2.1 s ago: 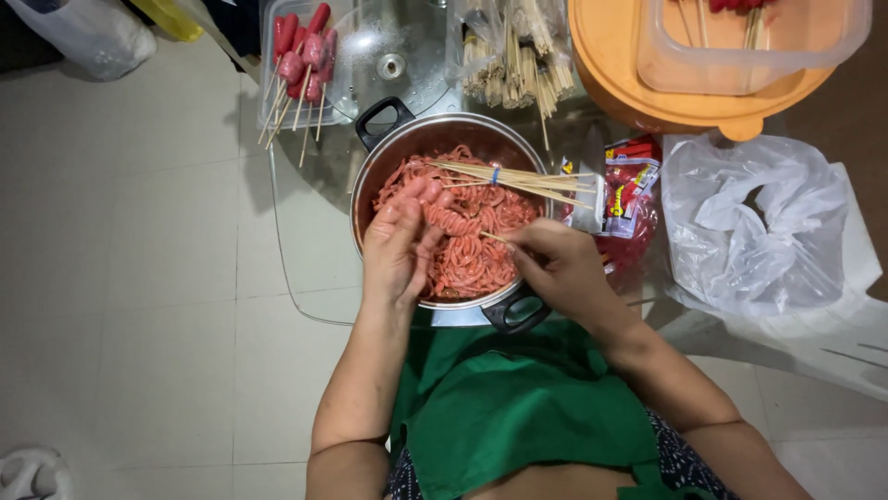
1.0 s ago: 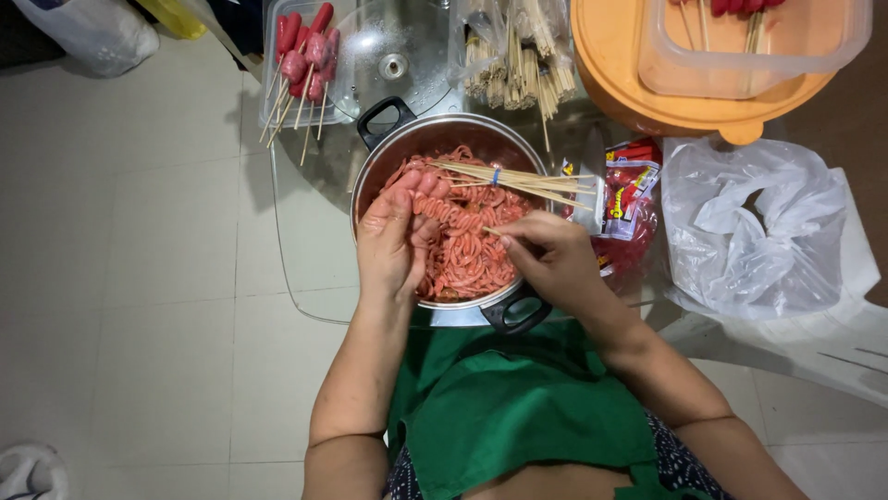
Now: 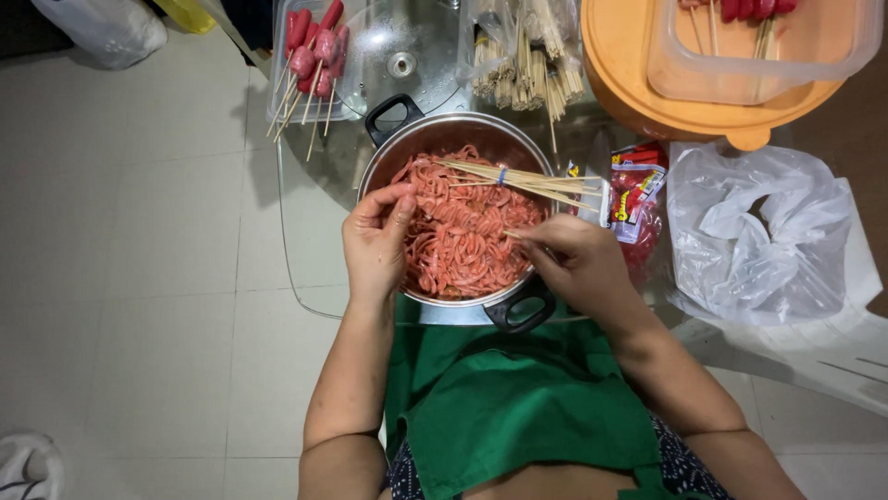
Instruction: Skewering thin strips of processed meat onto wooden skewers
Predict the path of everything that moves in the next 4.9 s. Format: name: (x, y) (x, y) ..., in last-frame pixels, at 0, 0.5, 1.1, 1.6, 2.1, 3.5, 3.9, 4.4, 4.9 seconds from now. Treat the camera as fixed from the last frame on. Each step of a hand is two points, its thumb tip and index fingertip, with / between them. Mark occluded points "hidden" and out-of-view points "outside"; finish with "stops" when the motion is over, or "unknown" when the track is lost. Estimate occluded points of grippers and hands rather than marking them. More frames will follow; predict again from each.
wooden skewer with folded pink meat: (465, 218) (472, 223) (465, 215) (456, 208) (464, 206) hidden hidden hidden outside
thin wooden skewer: hidden hidden hidden hidden hidden hidden hidden (543, 209) (543, 185)
left hand: (410, 198)/(406, 187) (428, 211)/(426, 205) (442, 202)/(440, 177) (479, 212)/(456, 168) (410, 179)/(429, 158) (456, 234)/(462, 221) (465, 255)/(479, 247) (449, 188)/(448, 192) (491, 197)/(477, 191)
right hand: (520, 245)/(512, 236) (524, 244)/(516, 237) (516, 235)/(508, 227) (516, 231)/(505, 224) (518, 229)/(509, 220) (521, 193)/(533, 200) (529, 189)/(538, 187) (603, 247)/(594, 230) (570, 211)/(568, 203)

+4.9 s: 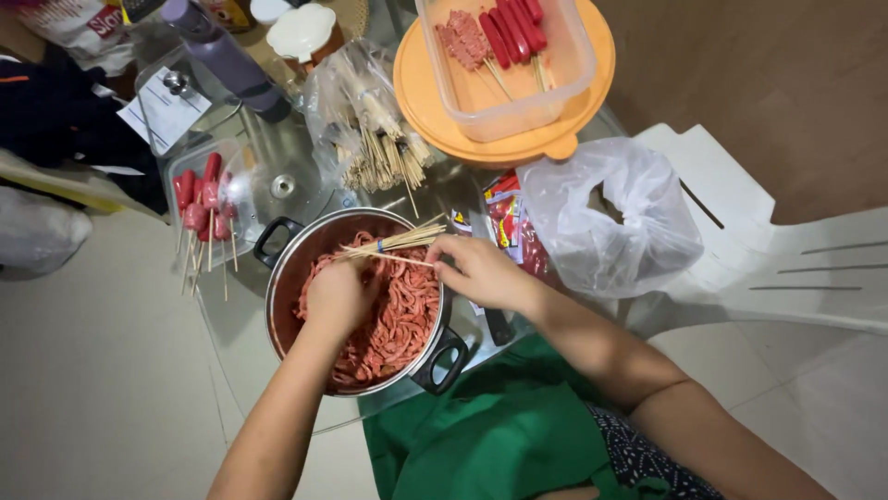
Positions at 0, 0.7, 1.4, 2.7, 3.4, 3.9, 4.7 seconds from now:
thin wooden skewer: (402, 258) (385, 271) (385, 270) (367, 301) stops
thin pink meat strip: hidden (309, 289) (346, 307) (323, 304) (335, 304) (325, 307) (339, 307)
left hand: (381, 276)/(370, 275) (323, 296)/(325, 285) (353, 320)/(353, 313) (326, 309)/(322, 291) (341, 315)/(336, 294) (325, 310)/(323, 294) (333, 310)/(315, 294)
right hand: (435, 270)/(431, 264) (422, 288)/(412, 277) (426, 285)/(413, 278) (424, 315)/(401, 303) (401, 317)/(392, 306) stops

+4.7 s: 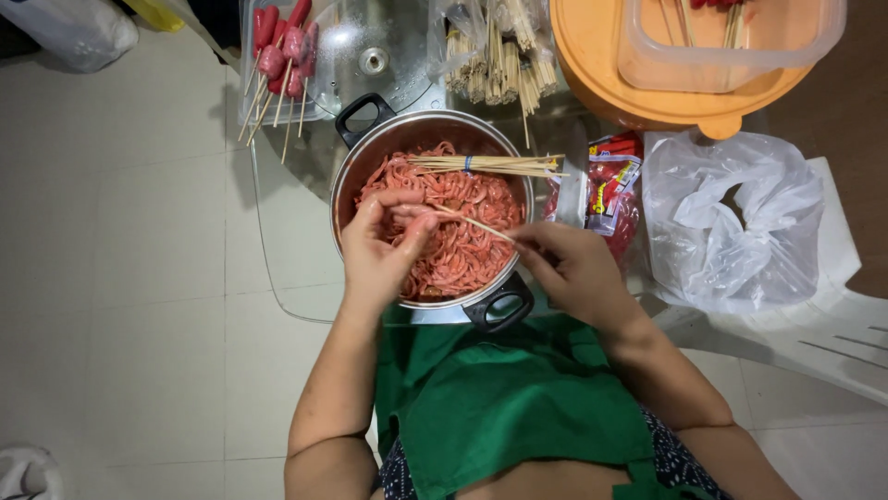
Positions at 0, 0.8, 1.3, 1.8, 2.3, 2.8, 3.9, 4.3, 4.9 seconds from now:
thin wooden skewer: (476, 224) (472, 239) (467, 230) (473, 228) (476, 221) (484, 235) (470, 218) (469, 221) (468, 243)
thin pink meat strip: (441, 215) (445, 231) (439, 219) (444, 219) (428, 219) (445, 223) (450, 211) (452, 216) (452, 239)
left hand: (433, 217)/(420, 192) (434, 227)/(437, 211) (427, 224)/(421, 208) (434, 228)/(432, 212) (417, 222)/(417, 204) (436, 224)/(448, 211) (447, 225)/(442, 202) (428, 216)/(424, 204) (445, 234)/(447, 220)
right hand: (512, 251)/(504, 235) (523, 267)/(506, 249) (511, 263)/(496, 244) (504, 252)/(494, 241) (515, 241)/(502, 228) (533, 252)/(520, 238) (508, 246)/(491, 228) (512, 247)/(494, 228) (518, 261)/(498, 247)

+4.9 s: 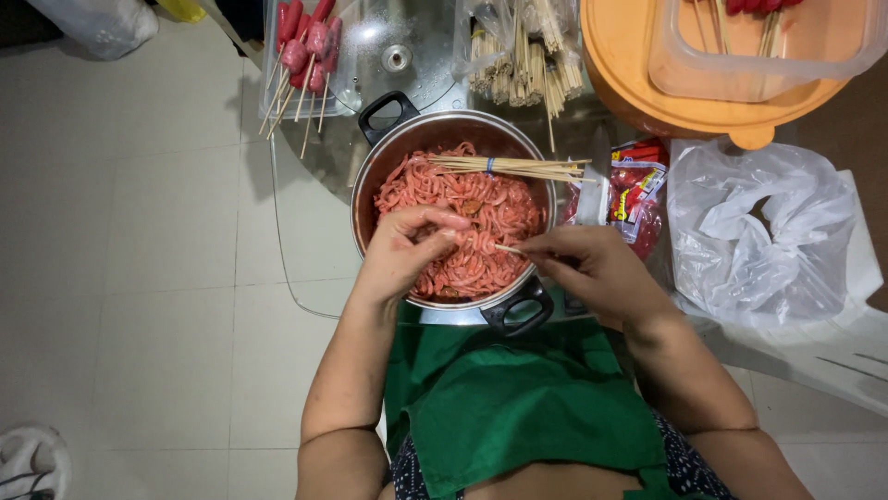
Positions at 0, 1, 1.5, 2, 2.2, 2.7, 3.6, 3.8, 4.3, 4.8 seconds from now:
thin wooden skewer: (488, 246) (497, 228) (490, 217) (486, 243) (485, 244) (491, 230) (490, 198) (499, 201) (504, 211) (506, 220)
thin pink meat strip: (472, 240) (480, 224) (477, 211) (469, 238) (470, 239) (480, 225) (487, 197) (499, 201) (506, 211) (511, 223)
thin pink meat strip: hidden hidden hidden hidden hidden hidden hidden hidden (445, 204) (409, 195)
left hand: (465, 235)/(468, 221) (455, 225)/(457, 215) (455, 222)/(454, 201) (441, 223)/(438, 207) (449, 226)/(451, 209) (452, 223)/(448, 207) (413, 202)/(411, 181) (440, 207)/(430, 198) (444, 203)/(447, 184) (397, 191)/(396, 164)
right hand: (539, 266)/(519, 251) (544, 251)/(528, 237) (534, 247)/(519, 228) (534, 265)/(518, 247) (531, 267)/(512, 251) (534, 253)/(521, 241) (524, 218)/(511, 210) (534, 226)/(524, 215) (546, 236)/(536, 222) (552, 248)/(538, 233)

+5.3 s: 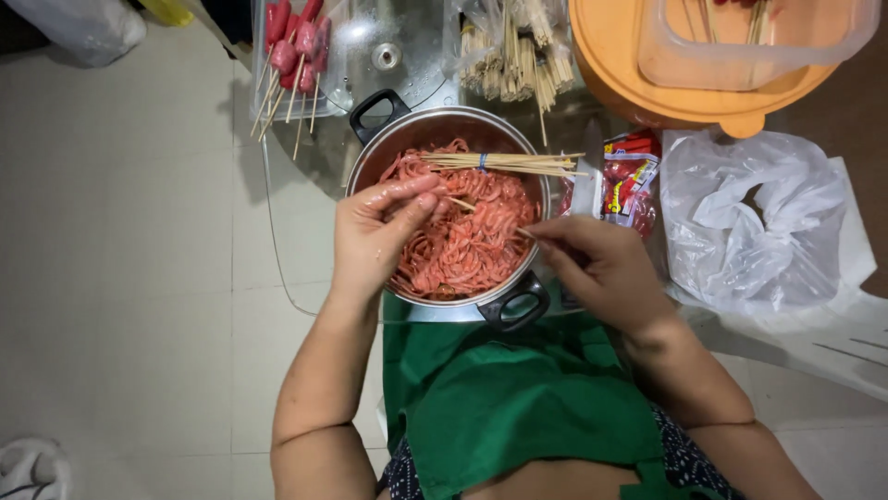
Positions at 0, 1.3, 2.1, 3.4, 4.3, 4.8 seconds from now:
thin wooden skewer: (491, 218) (487, 246) (482, 221) (490, 224) (466, 217) (480, 208)
thin pink meat strip: (497, 221) (494, 247) (487, 223) (498, 226) (468, 218) (491, 213)
thin pink meat strip: (438, 203) (460, 241) (458, 214) (461, 219) (442, 202) (450, 202)
left hand: (435, 201)/(434, 176) (447, 234)/(453, 229) (454, 229)/(456, 207) (437, 222)/(440, 204) (437, 198)/(442, 186) (450, 217)/(425, 187)
right hand: (535, 246)/(524, 229) (533, 263)/(520, 251) (517, 247)/(505, 233) (539, 240)/(526, 228) (493, 240)/(489, 231) (511, 228)/(506, 221)

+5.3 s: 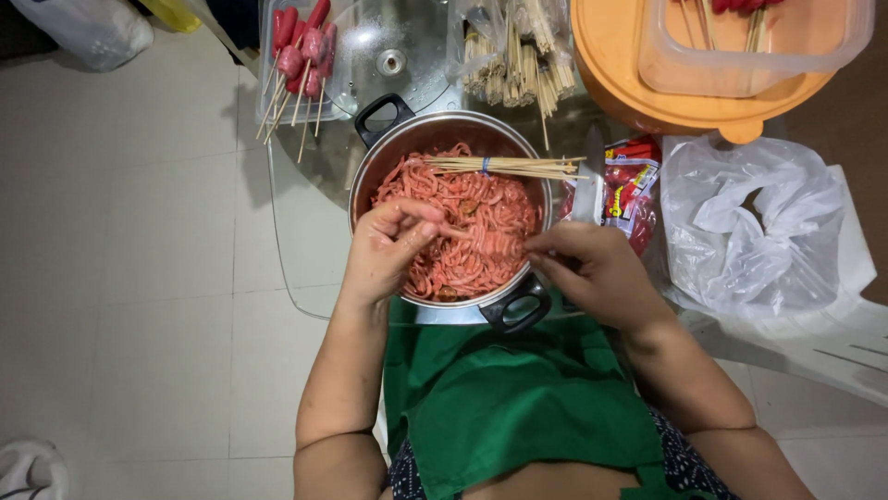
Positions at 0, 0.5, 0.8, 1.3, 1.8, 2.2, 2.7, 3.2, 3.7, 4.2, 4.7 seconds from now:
thin wooden skewer: (493, 242) (496, 235) (497, 226) (490, 221) (493, 242) (493, 250) (497, 225) (491, 217) (491, 242) (495, 233) (491, 220)
thin pink meat strip: (505, 244) (511, 237) (511, 229) (504, 225) (510, 247) (510, 252) (513, 230) (508, 223) (511, 246) (515, 239) (509, 226)
thin pink meat strip: (463, 235) (470, 229) (472, 221) (472, 215) (471, 238) (474, 248) (476, 221) (473, 211) (469, 236) (473, 227) (473, 214)
left hand: (439, 223)/(441, 211) (449, 230)/(454, 212) (454, 231)/(456, 215) (461, 231)/(461, 207) (447, 228)/(452, 216) (467, 240)/(466, 221) (456, 229)/(457, 216) (465, 231)/(457, 204) (446, 220)/(454, 213) (446, 219)/(451, 203) (460, 228)/(460, 204)
right hand: (530, 261)/(523, 250) (537, 254)/(528, 244) (542, 249)/(530, 235) (524, 245)/(512, 231) (536, 262)/(525, 250) (535, 264)/(523, 257) (539, 247)/(529, 234) (525, 242)/(517, 231) (534, 257)/(526, 252) (536, 249)/(526, 243) (531, 245)/(520, 229)

